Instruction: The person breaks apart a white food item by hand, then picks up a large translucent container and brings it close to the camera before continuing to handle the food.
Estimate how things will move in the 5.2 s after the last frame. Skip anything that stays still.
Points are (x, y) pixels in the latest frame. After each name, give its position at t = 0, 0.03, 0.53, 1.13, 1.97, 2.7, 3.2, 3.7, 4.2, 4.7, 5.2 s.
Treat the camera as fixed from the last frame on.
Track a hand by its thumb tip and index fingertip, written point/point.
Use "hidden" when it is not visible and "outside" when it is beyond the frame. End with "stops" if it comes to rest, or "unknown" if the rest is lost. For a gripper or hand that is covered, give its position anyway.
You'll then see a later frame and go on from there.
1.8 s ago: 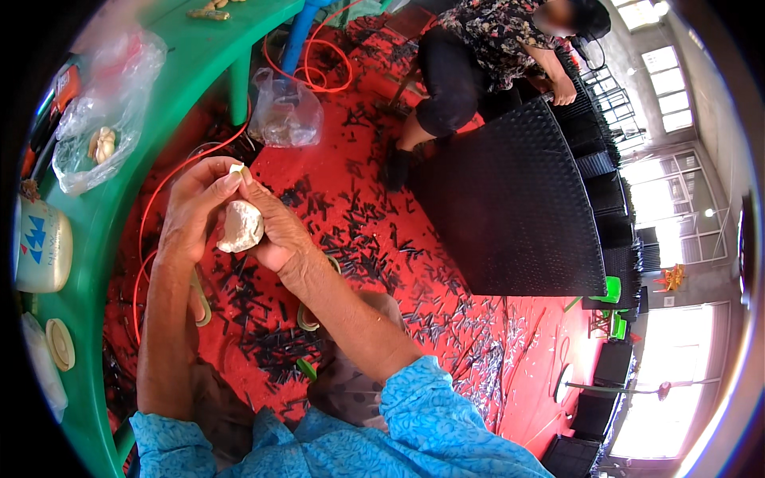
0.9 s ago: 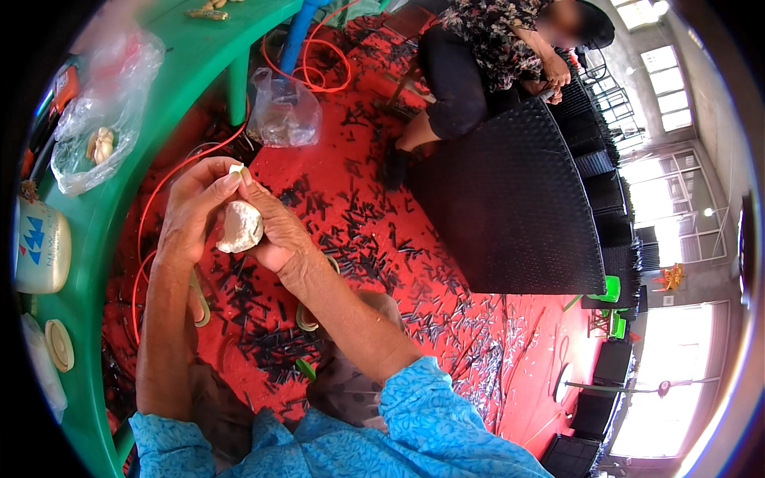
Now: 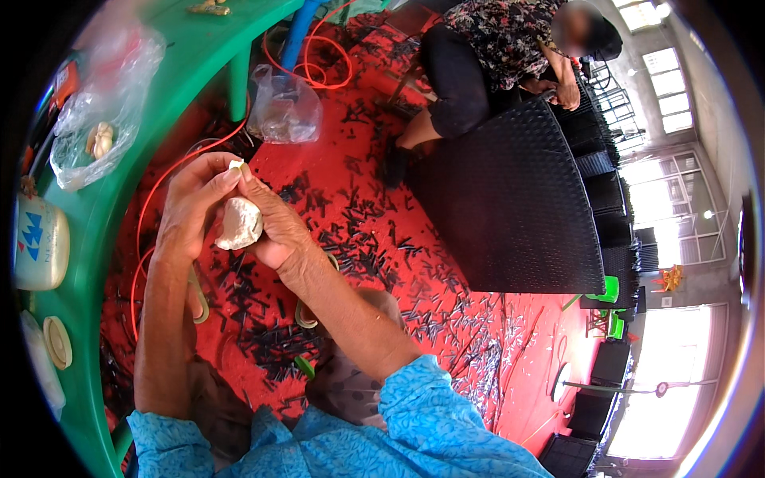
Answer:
white steamed bun: (240, 223) (239, 224) (240, 224) (240, 224) (241, 224) (241, 225) (240, 224) (239, 223) (239, 222) (230, 273) (238, 249)
small garlic clove: (237, 165) (235, 166) (236, 165) (236, 166) (237, 167) (237, 166) (236, 166) (235, 166) (235, 163) (235, 217) (238, 193)
left hand: (235, 169)/(239, 173) (235, 169)/(239, 173) (235, 169)/(239, 171) (235, 169)/(239, 172) (236, 170)/(240, 174) (236, 169)/(240, 173) (234, 169)/(238, 173) (233, 170)/(237, 173) (234, 174)/(238, 149) (196, 153)/(216, 148) (202, 154)/(221, 152)
right hand: (249, 170)/(235, 177) (248, 170)/(234, 177) (247, 171)/(234, 177) (249, 171)/(236, 177) (250, 170)/(234, 176) (249, 172)/(237, 179) (249, 170)/(236, 176) (250, 170)/(234, 176) (254, 168)/(234, 168) (249, 231)/(227, 228) outside

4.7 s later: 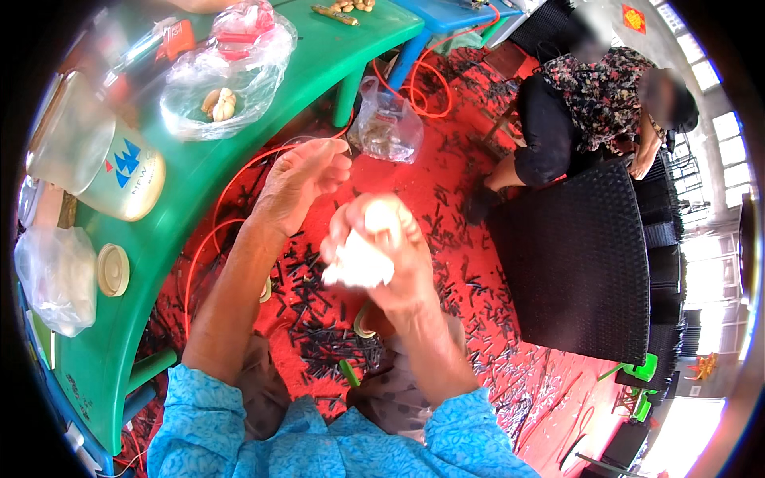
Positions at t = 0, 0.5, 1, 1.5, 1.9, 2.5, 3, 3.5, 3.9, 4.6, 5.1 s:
white steamed bun: (360, 262) (363, 243) (365, 229) (366, 219) (355, 225) (350, 224) stops
small garlic clove: (379, 215) (375, 194) (372, 179) (370, 168) (357, 174) stops
left hand: (325, 147)/(341, 148) (331, 150)/(345, 153) (328, 149)/(344, 152) (347, 161)/(360, 158) (361, 178)/(366, 170) (356, 178)/(360, 168) (354, 176)/(357, 170) (351, 174)/(354, 169) (347, 174)/(351, 167) (352, 174)/(357, 168) (353, 172)/(359, 166)
right hand: (391, 230)/(366, 222) outside outside (389, 173)/(366, 172) (377, 176)/(355, 177) (375, 175)/(353, 177) (373, 175)/(350, 175) (369, 173)/(346, 173) (366, 173)/(343, 175) (370, 173)/(348, 173) (372, 174)/(350, 174)

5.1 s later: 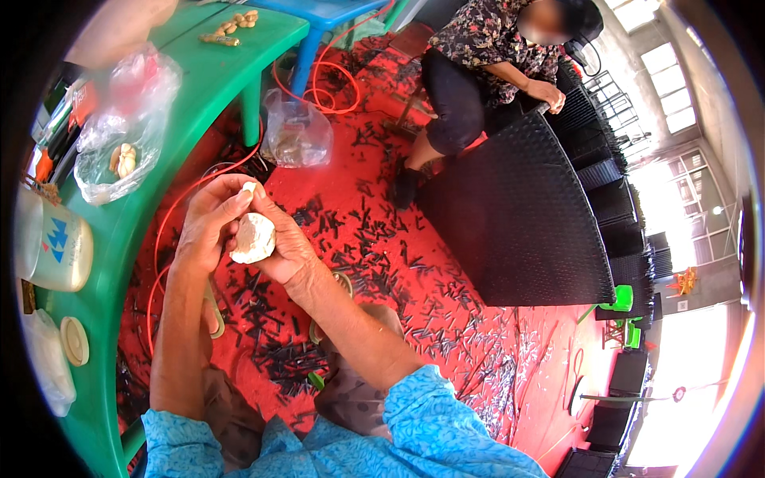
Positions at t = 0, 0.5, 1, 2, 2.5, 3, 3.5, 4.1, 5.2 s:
white steamed bun: (253, 239) (255, 238) (255, 237) (255, 238) (258, 236) (258, 236) (257, 237) (306, 192) (290, 220)
small garlic clove: (249, 188) (251, 187) (251, 187) (251, 188) (255, 188) (254, 188) (254, 188) (321, 155) (286, 164)
left hand: (245, 193)/(251, 185) (247, 193)/(252, 186) (248, 192)/(253, 187) (250, 192)/(252, 186) (252, 193)/(254, 186) (252, 194)/(254, 186) (252, 195)/(254, 187) (267, 224)/(267, 188) (289, 251)/(268, 208)
right hand: (264, 189)/(245, 194) (268, 186)/(247, 193) (267, 186)/(247, 194) (267, 188)/(246, 196) (268, 189)/(248, 195) (268, 188)/(249, 192) (266, 188)/(250, 194) (330, 156)/(312, 158) (298, 164)/(283, 169)

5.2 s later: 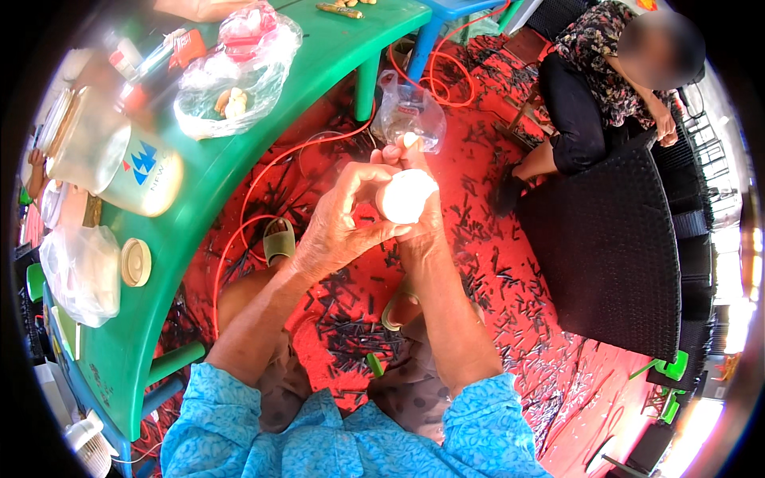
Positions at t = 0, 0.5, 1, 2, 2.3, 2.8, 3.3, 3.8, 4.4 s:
white steamed bun: (406, 196) (398, 203) (459, 474) hidden hidden hidden (373, 213) (368, 189) (369, 187)
small garlic clove: (410, 140) (396, 141) (385, 144) (347, 156) (339, 157) (341, 161) (340, 155) (345, 155) (352, 156)
left hand: (399, 226)/(388, 178) (391, 231)/(381, 187) outside/(452, 472) outside outside outside (351, 244)/(345, 181) (352, 217)/(356, 166) (356, 207)/(359, 165)
right hand: (422, 142)/(406, 144) (407, 143)/(394, 145) (398, 147)/(383, 149) (358, 157)/(349, 159) (351, 158)/(343, 161) (351, 159)/(343, 164) (358, 151)/(342, 165) (363, 160)/(349, 165) (368, 161)/(351, 166)

